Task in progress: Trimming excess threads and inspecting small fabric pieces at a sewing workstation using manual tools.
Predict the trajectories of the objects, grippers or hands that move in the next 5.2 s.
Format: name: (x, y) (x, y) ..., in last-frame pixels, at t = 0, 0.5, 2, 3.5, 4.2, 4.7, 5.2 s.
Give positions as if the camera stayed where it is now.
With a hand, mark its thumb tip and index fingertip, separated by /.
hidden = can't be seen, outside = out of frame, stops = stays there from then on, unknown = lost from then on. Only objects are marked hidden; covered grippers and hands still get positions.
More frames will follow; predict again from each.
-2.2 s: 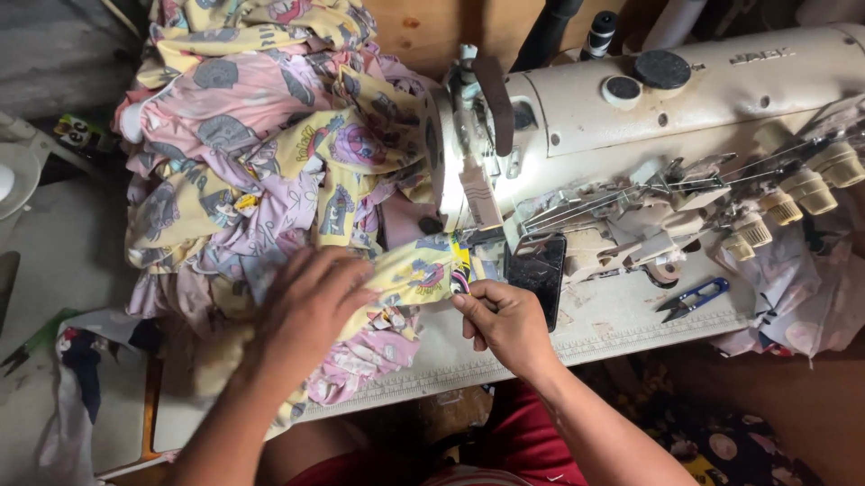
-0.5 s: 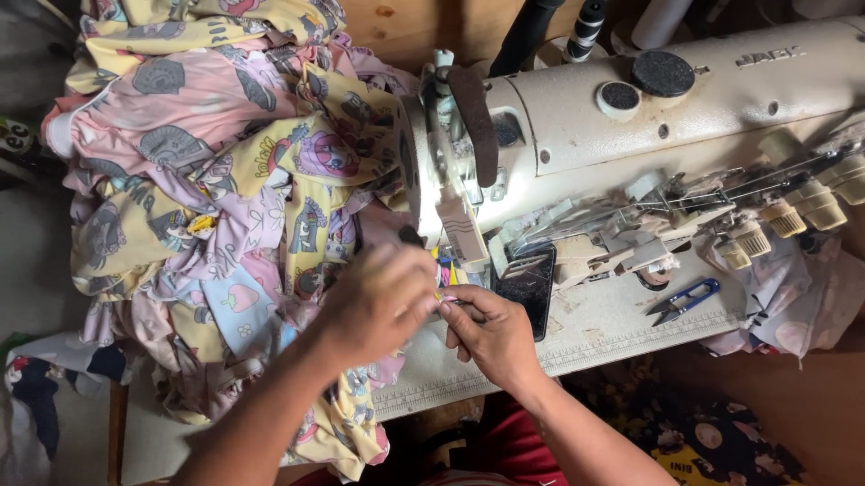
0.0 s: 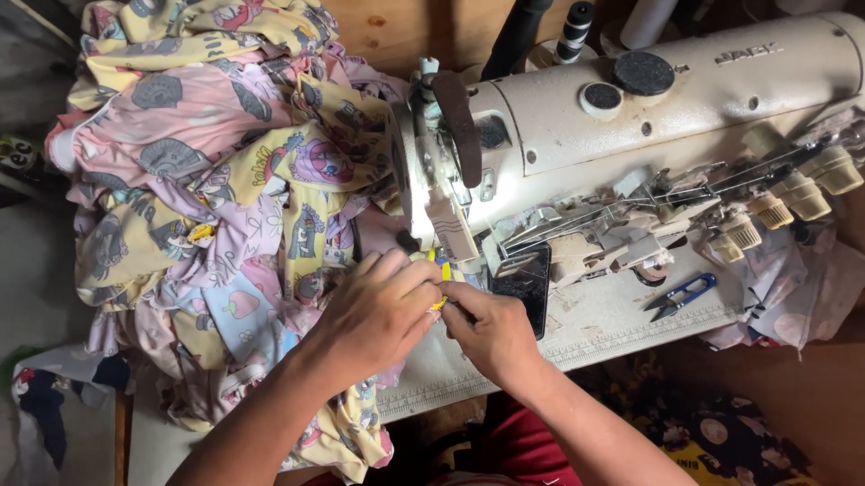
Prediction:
yellow cartoon-print garment: (354, 405) (351, 399) (377, 364) (427, 282) (386, 400) (386, 403) (391, 386)
left hand: (436, 308)/(424, 308) (429, 300)/(422, 304) (442, 308)/(438, 329) (412, 303)/(452, 274) (406, 293)/(431, 263) (424, 257)/(418, 255) (427, 246)/(410, 256)
right hand: (447, 305)/(436, 290) (446, 297)/(436, 293) (459, 309)/(448, 297) (481, 334)/(458, 299) (483, 320)/(453, 273) unknown

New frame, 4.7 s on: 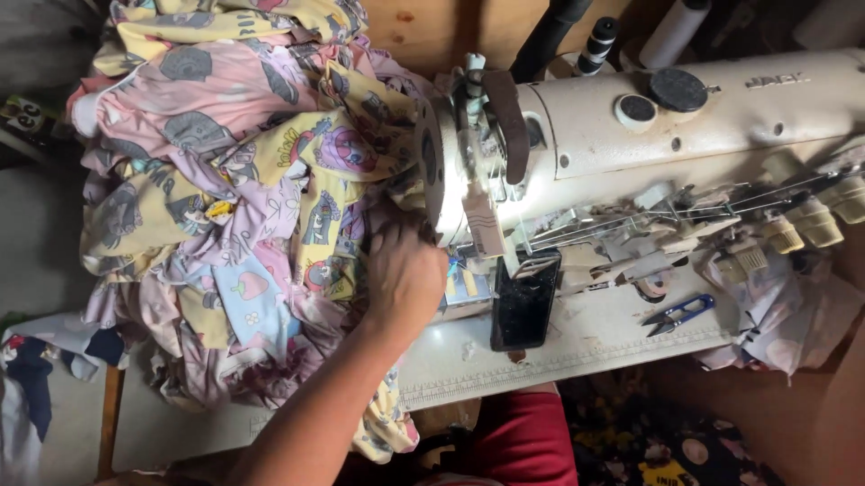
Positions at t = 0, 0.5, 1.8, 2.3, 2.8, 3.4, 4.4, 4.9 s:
yellow cartoon-print garment: (385, 398) (390, 381) (403, 395) (402, 402) (397, 407) (371, 415) (394, 461) (386, 464)
blue thread snips: (679, 315) (679, 315) (434, 282) (443, 344) (471, 327) (462, 373) (441, 423) (455, 457)
left hand: (433, 254)/(427, 252) (436, 245)/(419, 252) (385, 313)/(380, 329) (408, 345)/(403, 349) (423, 380)/(410, 347) (356, 369)/(357, 379) (384, 465)/(381, 458) (354, 472)/(361, 457)

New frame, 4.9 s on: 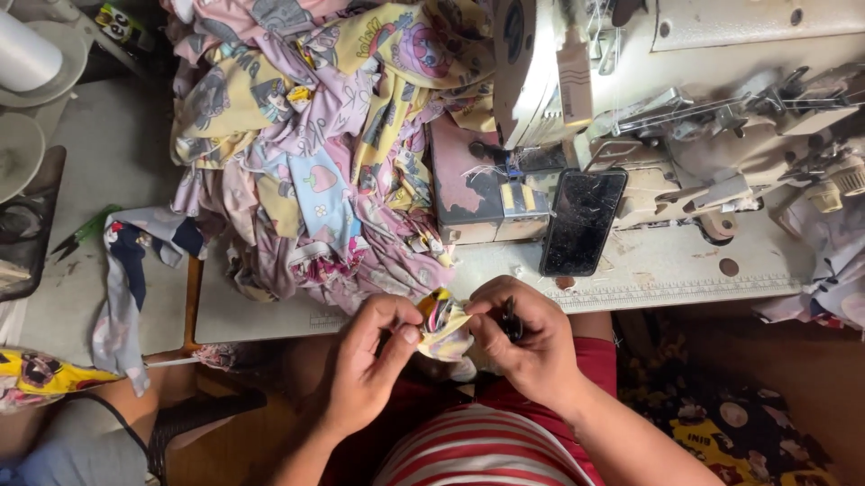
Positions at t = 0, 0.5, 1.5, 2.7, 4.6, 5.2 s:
yellow cartoon-print garment: (442, 328) (443, 362) (473, 316) (478, 328) (440, 271) (454, 433)
blue thread snips: (510, 321) (479, 364) (497, 322) hidden (675, 257) (675, 257)
left hand: (413, 331)/(418, 323) (440, 352)/(442, 347) (475, 324)/(473, 311) (484, 335)/(484, 321) (269, 96)/(209, 82) (419, 436)/(435, 411)
right hand: (474, 323)/(467, 318) (464, 352)/(456, 341) (489, 342)/(496, 324) (496, 339)/(506, 335) (502, 301)/(491, 280) (490, 448)/(474, 418)

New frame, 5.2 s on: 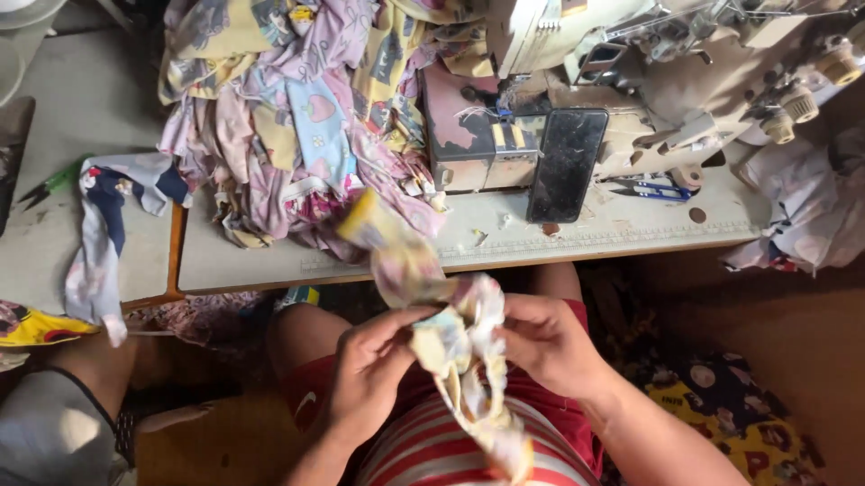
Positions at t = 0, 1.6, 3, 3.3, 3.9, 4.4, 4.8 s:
yellow cartoon-print garment: (453, 331) (475, 286) (413, 353) (451, 317) (480, 322) (406, 313) (408, 331)
left hand: (419, 333)/(433, 313) (450, 316)/(458, 302) (345, 319)/(337, 322) (446, 312)/(454, 309) (434, 293)/(437, 305) (399, 304)/(407, 307) (401, 307)/(399, 300)

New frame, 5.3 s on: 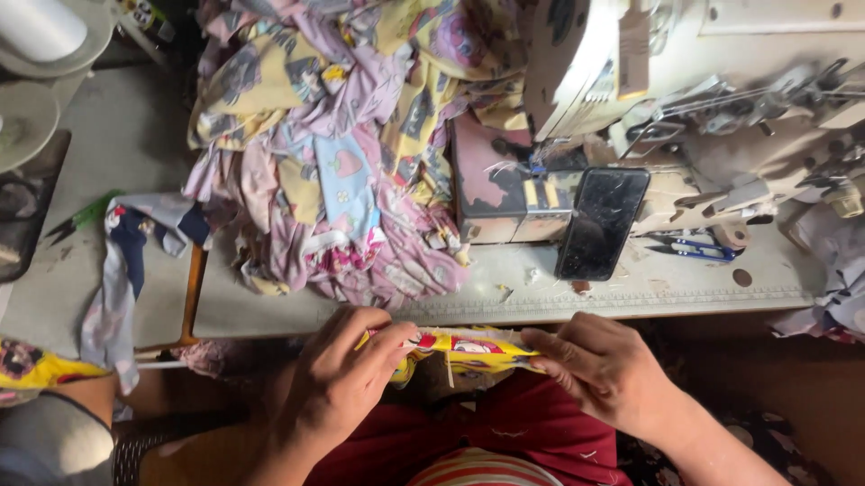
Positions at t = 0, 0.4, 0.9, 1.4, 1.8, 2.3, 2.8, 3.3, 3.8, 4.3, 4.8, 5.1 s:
yellow cartoon-print garment: (453, 351) (437, 267) (479, 244) (475, 245) (474, 228) (466, 251) (445, 236) (425, 251) (414, 244) (418, 210) (422, 234) (428, 256)
left hand: (403, 338)/(409, 332) (449, 141)/(445, 146) (496, 150)/(496, 145) (498, 146)/(496, 135) (492, 110)/(492, 104) (398, 298)/(389, 250) (309, 263)/(327, 217) (262, 319)/(283, 271) (282, 306)/(288, 245) (279, 243)/(299, 209) (269, 277)/(271, 233) (282, 294)/(285, 287)
right hand: (536, 370)/(526, 338) (493, 271)/(500, 299) (548, 264)/(535, 282) (535, 281)/(519, 298) (540, 223)/(549, 265) (564, 283)/(548, 265) (548, 292)/(542, 277) (542, 267)/(533, 258) (541, 258)/(532, 252) (541, 238)/(533, 236) (543, 247)/(532, 249) (536, 239)/(530, 244)

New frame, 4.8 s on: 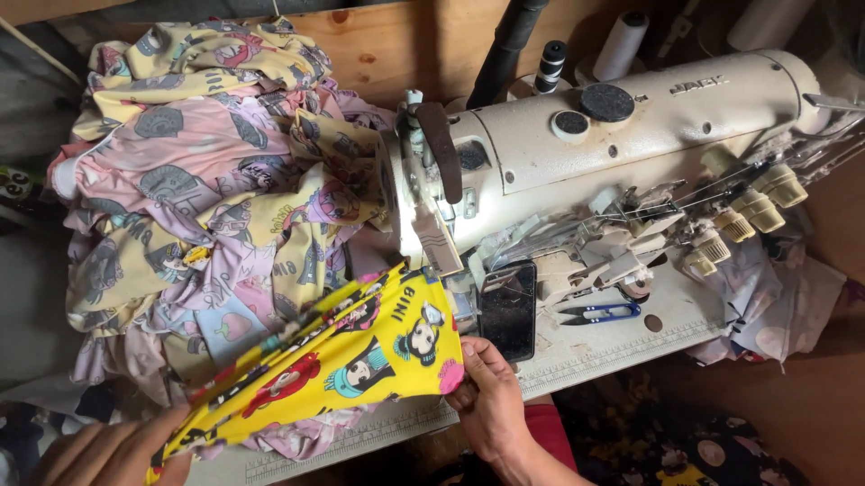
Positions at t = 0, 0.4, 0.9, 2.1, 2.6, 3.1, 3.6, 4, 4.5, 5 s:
yellow cartoon-print garment: (345, 362) (359, 376) (357, 388) (337, 351) (357, 347) (347, 382) (311, 425) (310, 423) (296, 426) (306, 431)
blue thread snips: (600, 313) (600, 313) (600, 313) (600, 313) (600, 313) (599, 324) (422, 293) (438, 341) (446, 350) (427, 341)
left hand: (186, 452)/(183, 401) (212, 453)/(218, 438) (211, 447)/(201, 460) (411, 268)/(404, 265) (400, 243)/(390, 255) (344, 319)/(341, 304) (371, 339)/(369, 353) (377, 348)/(386, 350) (412, 374)/(404, 350) (392, 363)/(394, 361)
right hand: (467, 347)/(456, 350) (456, 343)/(451, 350) (460, 367)/(456, 380) (837, 100)/(798, 86) (778, 259)/(784, 242) (617, 329)/(605, 324) (415, 328)/(433, 322) (419, 349)/(426, 322) (414, 358)/(415, 360) (427, 354)/(432, 340)

